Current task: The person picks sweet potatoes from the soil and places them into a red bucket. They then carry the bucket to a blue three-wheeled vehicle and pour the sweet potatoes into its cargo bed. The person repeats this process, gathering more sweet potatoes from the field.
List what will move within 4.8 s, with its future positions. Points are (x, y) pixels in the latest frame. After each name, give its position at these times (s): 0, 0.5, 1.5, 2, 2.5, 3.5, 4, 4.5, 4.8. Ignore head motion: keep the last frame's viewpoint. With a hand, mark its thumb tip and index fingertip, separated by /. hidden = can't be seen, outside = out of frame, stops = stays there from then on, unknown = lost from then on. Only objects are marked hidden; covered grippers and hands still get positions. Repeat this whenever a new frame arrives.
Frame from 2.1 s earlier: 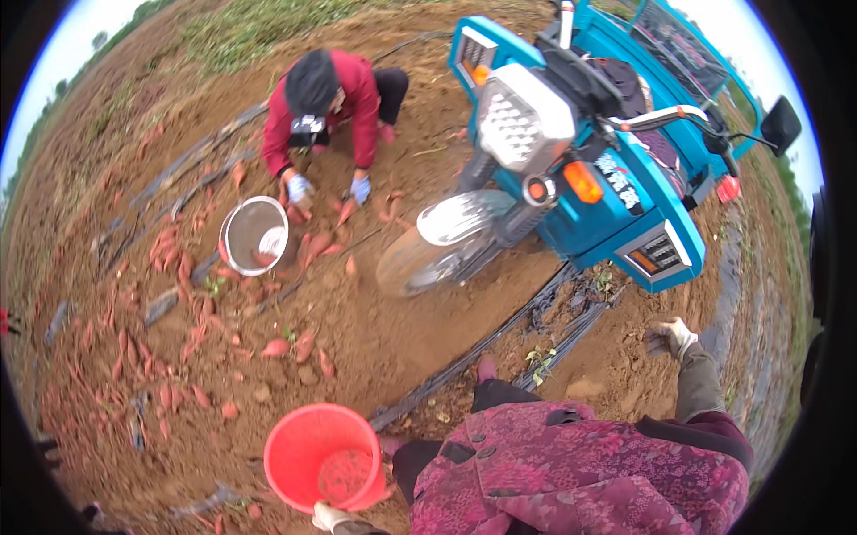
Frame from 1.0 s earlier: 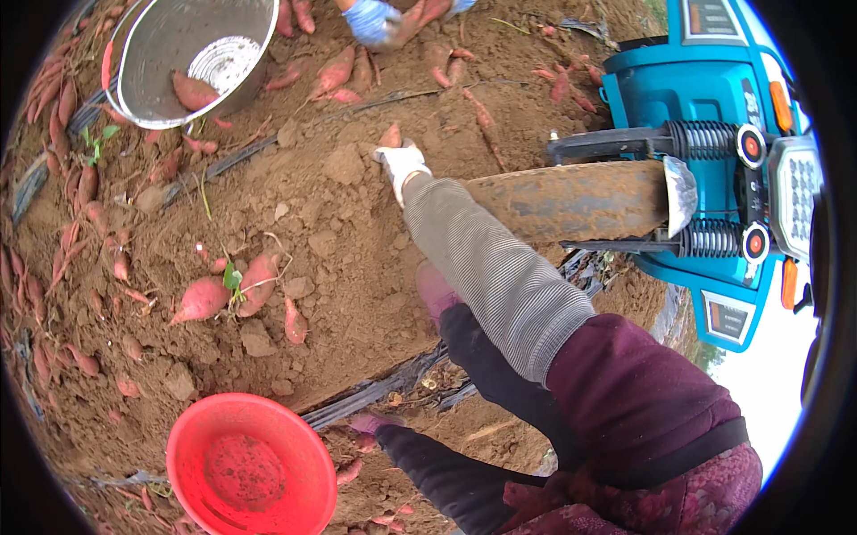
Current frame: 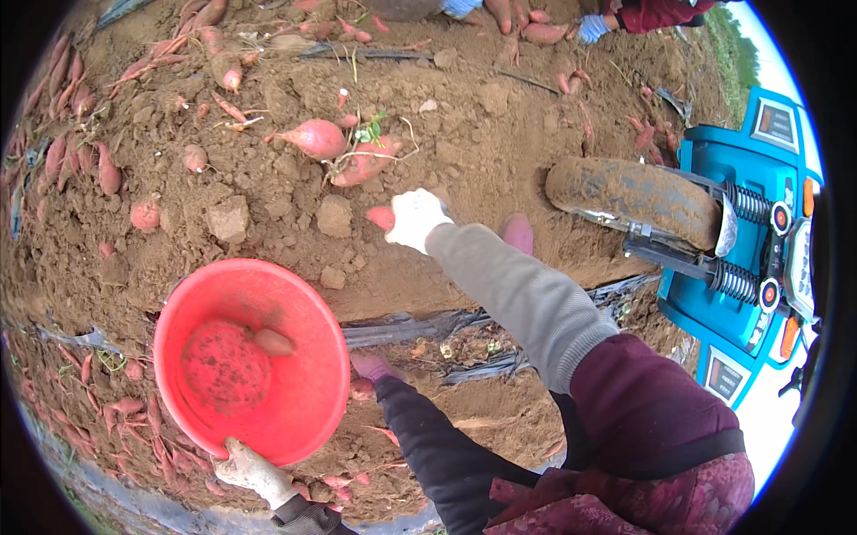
red plastic bucket: (252, 361) (251, 368) (249, 359) (229, 389) (207, 376) (201, 359) (211, 380) (214, 373) (201, 366)
small brownish sweet potato: (273, 342) (270, 338) (250, 353) (248, 369) (220, 348) (218, 348) (217, 348) (214, 352) (199, 352)
small tapered sweet potato: (383, 217) (259, 378) (224, 360) (220, 372) (193, 353) hidden hidden hidden hidden
sweet potato with long root: (366, 162) (377, 157) (235, 426) (216, 401) (194, 372) (177, 384) hidden hidden hidden
plump pink sweet potato: (316, 138) (316, 138) (316, 138) (316, 138) (316, 138) (140, 404) (184, 351) (178, 355) (163, 358)
muddy oval sweet potato: (225, 70) (225, 70) (225, 70) (225, 70) (225, 70) (225, 70) (247, 78) (225, 102) (182, 355)
left hand: (224, 439)/(222, 434) (229, 444)/(222, 444) (249, 402)/(240, 402) (227, 456)/(228, 458) (204, 446)/(196, 447) (197, 417)/(198, 420) (200, 445)/(205, 452) (204, 439)/(209, 443) (199, 431)/(197, 429)
right hand: (388, 242)/(400, 223) (348, 182)/(331, 166) (247, 432)/(251, 419) (308, 298)/(303, 282) (356, 148)/(353, 138) (184, 374)/(162, 329) (237, 97)/(245, 57) (216, 128)/(240, 84) (189, 397)/(187, 319)

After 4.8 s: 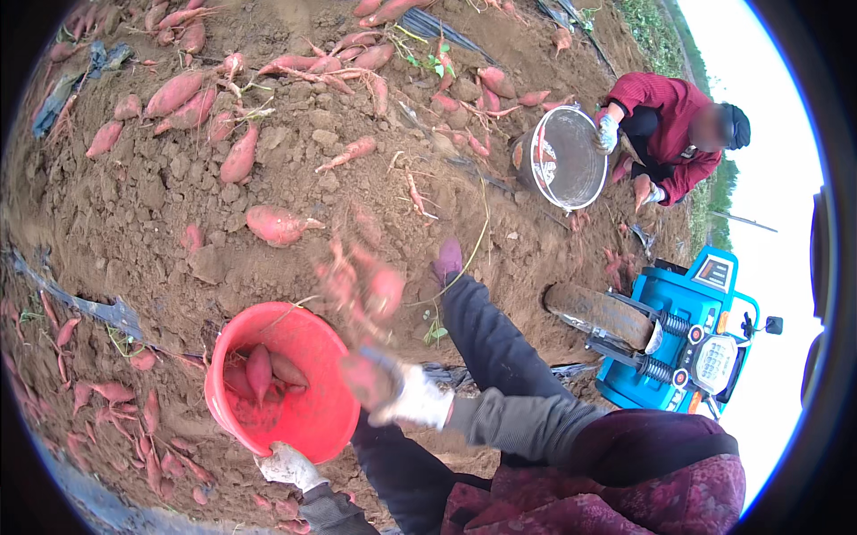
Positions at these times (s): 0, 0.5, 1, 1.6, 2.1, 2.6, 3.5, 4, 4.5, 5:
red plastic bucket: (283, 383) (282, 393) (281, 391) (281, 388) (277, 390) (273, 393) (267, 408) (263, 417) (273, 406) (277, 400)
muddy oval sweet potato: (368, 379) (251, 356) (251, 353) hidden hidden hidden hidden hidden hidden hidden
slender sweet potato: (354, 151) (345, 156) (351, 207) hidden hidden hidden hidden hidden hidden hidden
short oval sweet potato: (366, 225) (366, 225) (366, 240) (274, 392) (271, 391) hidden hidden hidden hidden hidden
large round sweet potato: (276, 225) (276, 225) (276, 225) (266, 224) (263, 329) (270, 405) hidden hidden hidden hidden
bunch of large sweet potatoes: (208, 115) (208, 115) (208, 115) (208, 115) (208, 115) (217, 112) (247, 421) (256, 407) (270, 395) (288, 391)
left hand: (272, 444)/(263, 442) (268, 456)/(261, 458) (263, 453)/(260, 455) (274, 450)/(264, 448) (273, 446)/(263, 446) (259, 451)/(251, 454) (246, 460)/(240, 453) (240, 470)/(230, 463) (265, 463)/(258, 459) (283, 458)/(278, 457)
right hand: (373, 412)/(360, 349) (334, 183)/(330, 157) (352, 224)/(364, 194) (271, 258)/(265, 218) (278, 327)/(258, 270) (236, 121)/(235, 77) (257, 424)/(236, 422) (176, 232)/(196, 226) (188, 234)/(199, 240) (178, 218)/(189, 215)

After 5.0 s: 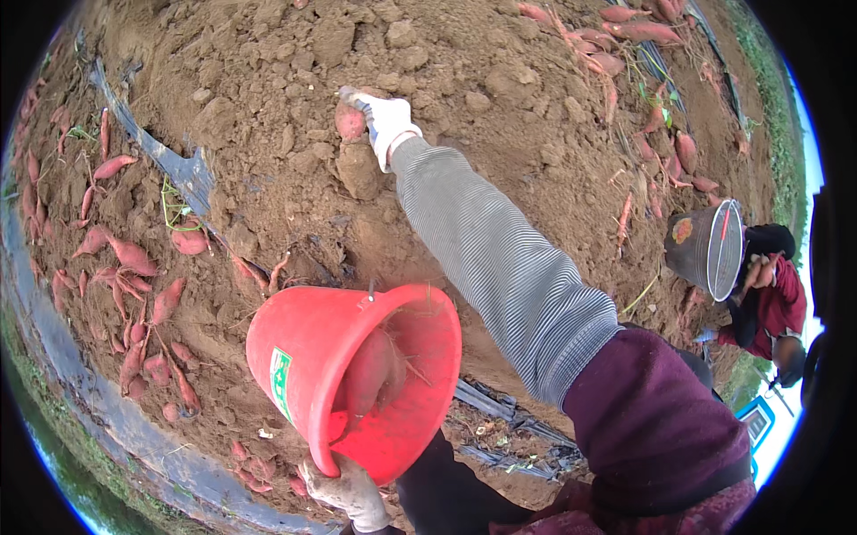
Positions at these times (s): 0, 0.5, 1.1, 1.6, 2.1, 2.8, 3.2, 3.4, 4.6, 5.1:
red plastic bucket: (355, 379) (343, 373) (392, 376) (478, 200) (414, 232) (418, 198) (427, 174) (437, 169) (356, 238) (362, 271)
dirt-covered sweet potato: (351, 120) (424, 403) (424, 414) (527, 261) (478, 285) (478, 258) (481, 240) (490, 235) (412, 305) hidden
bunch of thin sweet potatoes: (596, 70) (596, 70) (596, 70) (596, 70) (564, 64) (575, 81) (564, 77) (590, 93) (369, 235) (363, 292)
bunch of plump sweet potatoes: (560, 27) (560, 27) (560, 27) (560, 27) (560, 27) (560, 27) (560, 27) (560, 27) (560, 27) (540, 47)
left hand: (327, 453)/(320, 447) (302, 426)/(293, 416) (338, 438)/(323, 438) (410, 354)/(339, 288) (364, 344)/(267, 319) (342, 279)/(270, 250) (334, 245)/(291, 216) (353, 242)/(307, 209) (247, 333)/(160, 298) (244, 368)/(174, 343)
right hand: (345, 94)/(353, 101) (456, 453)/(448, 365) (524, 413)/(513, 357) (606, 134)/(611, 117) (570, 92)/(573, 55) (572, 105)/(568, 95) (550, 111)/(550, 96) (578, 117)/(572, 110) (625, 152)/(626, 148) (557, 57)/(550, 48)

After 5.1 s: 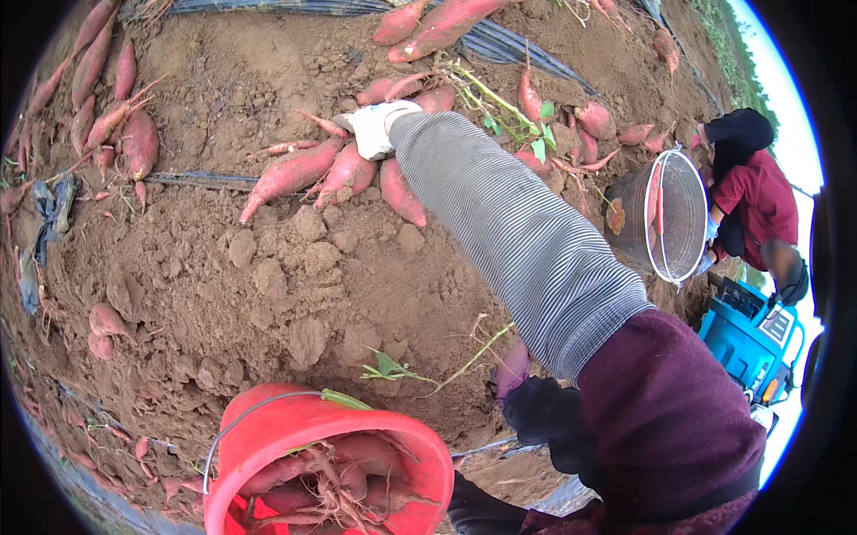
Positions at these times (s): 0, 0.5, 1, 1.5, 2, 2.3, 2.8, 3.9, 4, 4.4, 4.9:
red plastic bucket: (328, 468) (324, 474) (322, 472) (316, 493) (317, 481) (310, 470) (304, 474) (604, 530) (616, 527) (635, 532) (641, 532)
bunch of thin sweet potatoes: (335, 488) (337, 477) (327, 454) hidden hidden hidden hidden hidden hidden hidden hidden
bunch of plump sweet potatoes: (328, 169) (335, 171) (440, 407) (327, 532) outside outside (286, 445) (618, 513) (629, 511) (645, 524) (643, 529)
left hand: outside outside outside (279, 530)/(282, 524) (280, 529)/(275, 521) (275, 530)/(276, 528) (258, 528)/(256, 524) outside outside outside (663, 522)/(660, 521)
right hand: (359, 150)/(349, 132) (380, 198)/(380, 183) (474, 376)/(463, 360) (357, 528)/(357, 505) outside outside (393, 471)/(393, 447) outside outside outside outside

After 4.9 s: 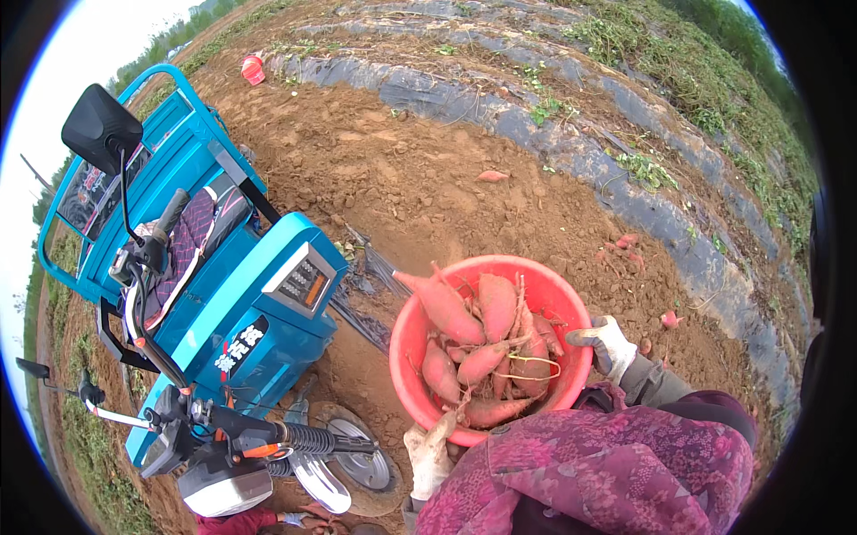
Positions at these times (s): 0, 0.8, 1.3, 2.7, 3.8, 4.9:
red plastic bucket: (490, 350) (431, 118) (355, 60) (176, 57) (164, 103) (134, 91)
bunch of plump sweet potatoes: (475, 321) (421, 110) (349, 55) (162, 67) hidden hidden
left hand: (449, 415)/(453, 417) (399, 143)/(405, 153) (329, 74)/(333, 79) (181, 83)/(182, 86) (165, 105)/(163, 114) (143, 102)/(138, 111)
right hand: (569, 337)/(562, 326) (488, 105)/(486, 108) (400, 47)/(399, 49) (166, 44)/(170, 49) (153, 97)/(155, 102) (139, 68)/(134, 74)

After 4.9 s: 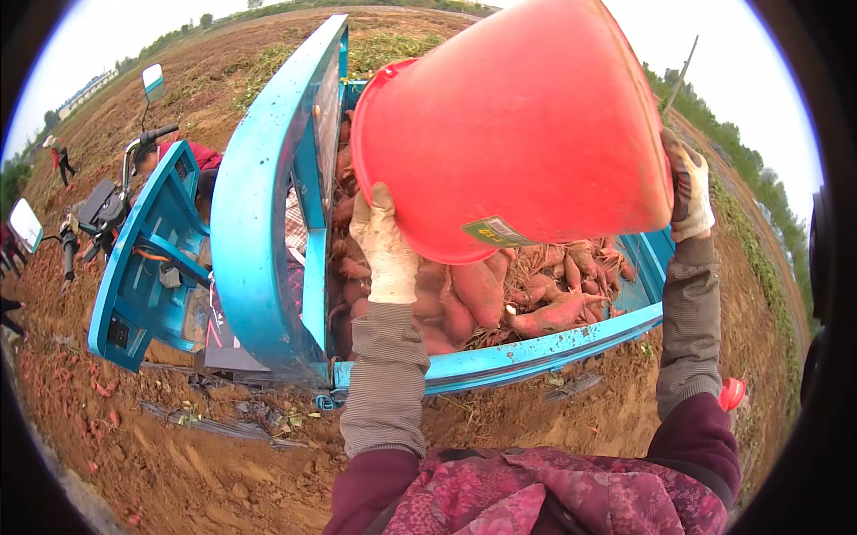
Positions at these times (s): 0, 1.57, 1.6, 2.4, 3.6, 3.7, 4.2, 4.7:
red plastic bucket: (512, 134) outside outside outside outside outside hidden hidden
left hand: (382, 185)/(383, 172) outside outside outside outside unknown
right hand: (666, 142)/(656, 130) (453, 372)/(439, 333) (454, 369)/(444, 333) (502, 331)/(513, 291) (160, 504)/(163, 497) (180, 518)/(182, 510) outside outside

